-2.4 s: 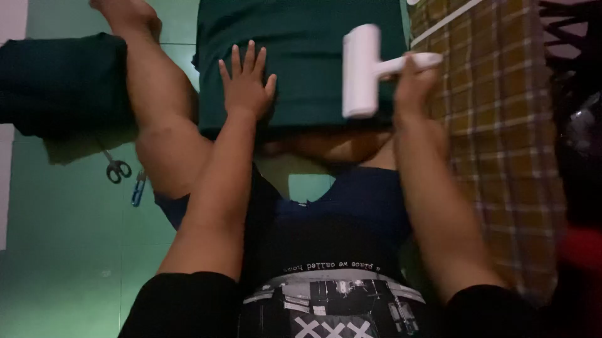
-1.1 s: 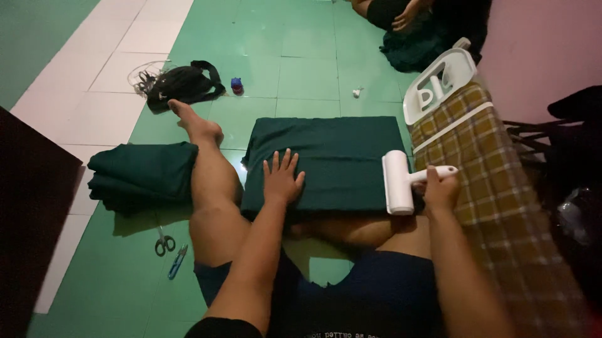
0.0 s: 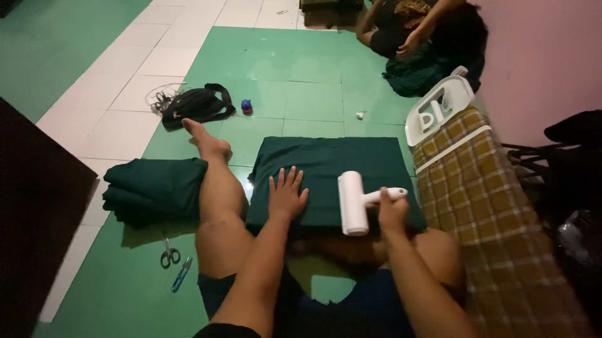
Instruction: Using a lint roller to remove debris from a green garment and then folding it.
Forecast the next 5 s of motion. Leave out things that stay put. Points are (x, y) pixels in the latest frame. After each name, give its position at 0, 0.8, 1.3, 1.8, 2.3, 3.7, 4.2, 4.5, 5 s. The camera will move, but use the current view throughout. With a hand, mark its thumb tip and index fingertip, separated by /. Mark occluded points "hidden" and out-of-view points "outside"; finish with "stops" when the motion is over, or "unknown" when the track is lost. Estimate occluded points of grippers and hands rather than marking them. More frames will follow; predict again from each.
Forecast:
white lint roller: (358, 202) (357, 200) (402, 200) (354, 203) (409, 201) (377, 204) (367, 202) (367, 203) (383, 198)
right hand: (381, 190)/(384, 194) (379, 186)/(381, 192) (427, 189)/(433, 195) (371, 189)/(375, 196) (434, 190)/(441, 192) (401, 193)/(405, 196) (393, 191)/(398, 193) (392, 195)/(398, 197) (412, 188)/(417, 191)

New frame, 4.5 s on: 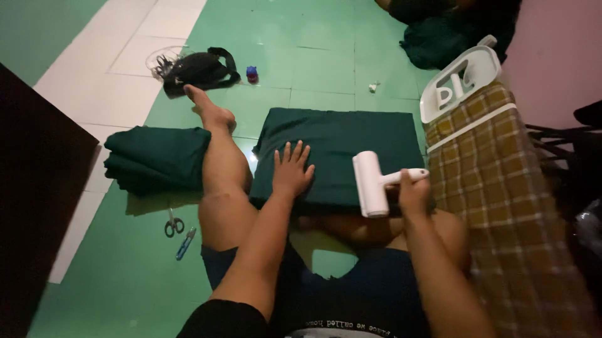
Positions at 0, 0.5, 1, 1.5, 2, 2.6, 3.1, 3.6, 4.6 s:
white lint roller: (376, 183) (393, 179) (418, 184) (371, 179) (420, 183) (409, 185) (358, 181) (433, 187) (434, 189)
right hand: (404, 175)/(410, 178) (426, 170)/(430, 173) (446, 175)/(453, 178) (396, 170)/(399, 176) (455, 176)/(460, 182) (441, 177)/(447, 181) (382, 171)/(385, 177) (459, 179)/(462, 183) (467, 181)/(473, 186)

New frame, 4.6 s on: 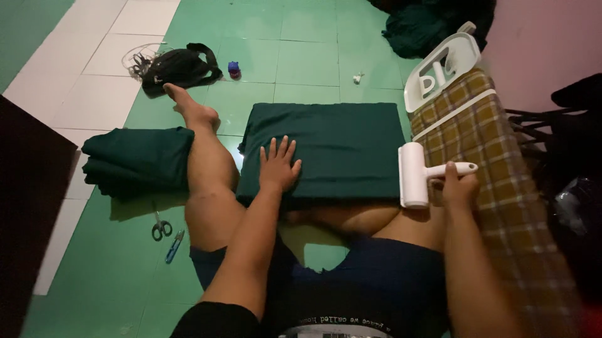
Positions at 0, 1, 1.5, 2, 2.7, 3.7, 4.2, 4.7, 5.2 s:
white lint roller: (419, 175) (393, 168) (384, 177) (364, 172) (426, 169) (285, 156) (294, 167) (315, 172) (226, 169)
left hand: (300, 162)/(293, 144) (298, 162)/(292, 143) (297, 161)/(292, 142) (298, 162)/(292, 143) (301, 161)/(293, 141) (288, 179)/(290, 183) (282, 163)/(278, 160) (293, 156)/(292, 157) (193, 159)/(192, 165)
right hand: (449, 165)/(455, 170) (426, 165)/(433, 168) (412, 168)/(414, 174) (394, 164)/(396, 170) (458, 160)/(460, 170) (371, 170)/(383, 154) (374, 170)/(385, 154) stops

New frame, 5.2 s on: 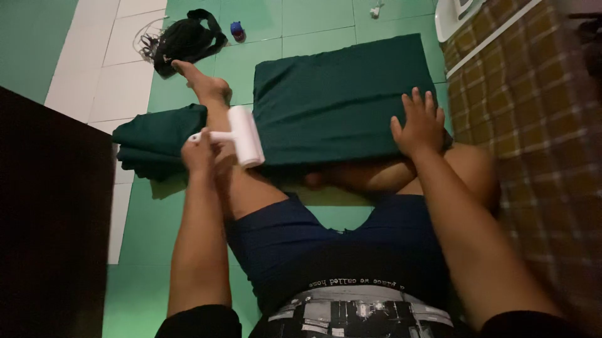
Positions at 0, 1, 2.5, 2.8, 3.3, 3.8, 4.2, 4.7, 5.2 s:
white lint roller: (240, 136) (202, 145) stops
left hand: (205, 130)/(206, 137) (199, 155)/(182, 154) (249, 163)/(245, 164) (234, 147)/(235, 153) (229, 73)/(234, 78) (251, 63)/(250, 67) (254, 65)/(253, 72) (272, 73)/(268, 70) (290, 138)/(287, 133)
right hand: (394, 118)/(406, 97) (448, 126)/(455, 127) (470, 138)/(478, 132) (478, 125)/(479, 122) (467, 34)/(471, 38) (441, 36)/(445, 36) (439, 36)/(442, 36) (416, 52)/(417, 47) (399, 126)/(399, 120)

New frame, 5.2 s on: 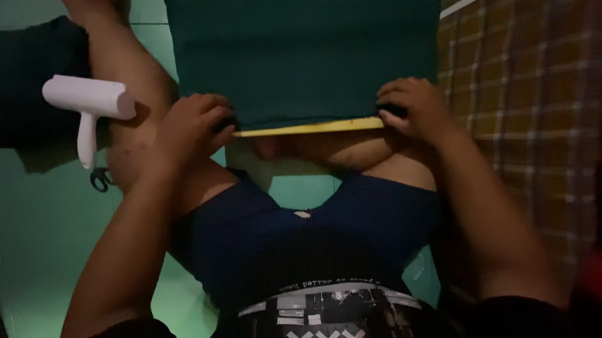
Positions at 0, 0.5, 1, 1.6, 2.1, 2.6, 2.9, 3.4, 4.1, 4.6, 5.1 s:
white lint roller: (88, 103) (88, 103) (88, 103) (88, 103) (88, 103) (88, 103) (88, 103) (88, 103) (88, 103) (88, 103) (108, 107)
dark green shirt: (306, 54) (303, 58) (303, 53) (305, 43) (301, 42) (297, 46) (299, 37) (312, 86) (311, 97) (311, 99) (305, 98)
yellow lap table: (309, 128) (308, 139) (308, 133) (316, 128) (313, 121) (307, 125) (305, 126) (312, 186) (287, 211) stops
left hand: (236, 122)/(230, 116) (205, 120)/(221, 117) (220, 126)/(220, 119) (217, 130)/(217, 123) (214, 129)/(215, 125) (212, 114)/(210, 111) (200, 107)/(189, 97) (202, 153)/(188, 137) (266, 172)/(261, 168) (249, 181)/(242, 175) (117, 136)/(114, 141)
right hand: (379, 112)/(379, 104) (386, 111)/(385, 107) (387, 108)/(388, 107) (391, 99)/(390, 97) (396, 90)/(394, 93) (424, 59)/(437, 50) (426, 74)/(422, 83) (428, 146)/(433, 149) (354, 146)/(357, 112) stops

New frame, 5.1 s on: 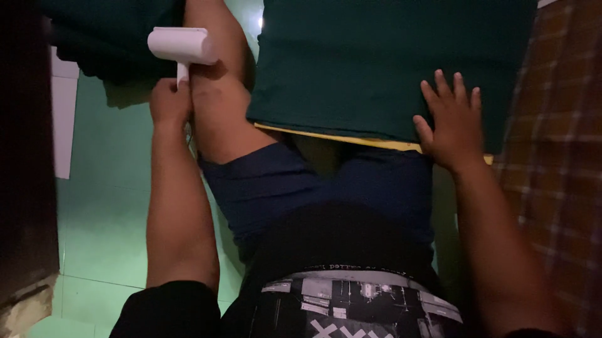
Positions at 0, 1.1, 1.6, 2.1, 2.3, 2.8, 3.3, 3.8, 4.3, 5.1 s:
white lint roller: (182, 51) (427, 80) (448, 46) (442, 49) (441, 50) (411, 74) (393, 75) (455, 89) (409, 81) (533, 114)
left hand: (186, 78)/(182, 83) (378, 151)/(377, 135) (255, 112)/(249, 115) (226, 93)/(219, 105) (180, 93)/(172, 67) (346, 87)/(359, 64) (354, 91)/(360, 58) (354, 92)/(360, 59) (353, 92)/(359, 58) (343, 91)/(348, 57)
right hand: (415, 115)/(423, 83) (420, 111)/(417, 112) (457, 76)/(443, 67) (452, 81)/(439, 71) (452, 82)/(436, 76) (441, 77)/(424, 91) (423, 79)/(417, 69) (497, 83)/(493, 82) (451, 75)/(449, 73) (587, 114)/(581, 113)

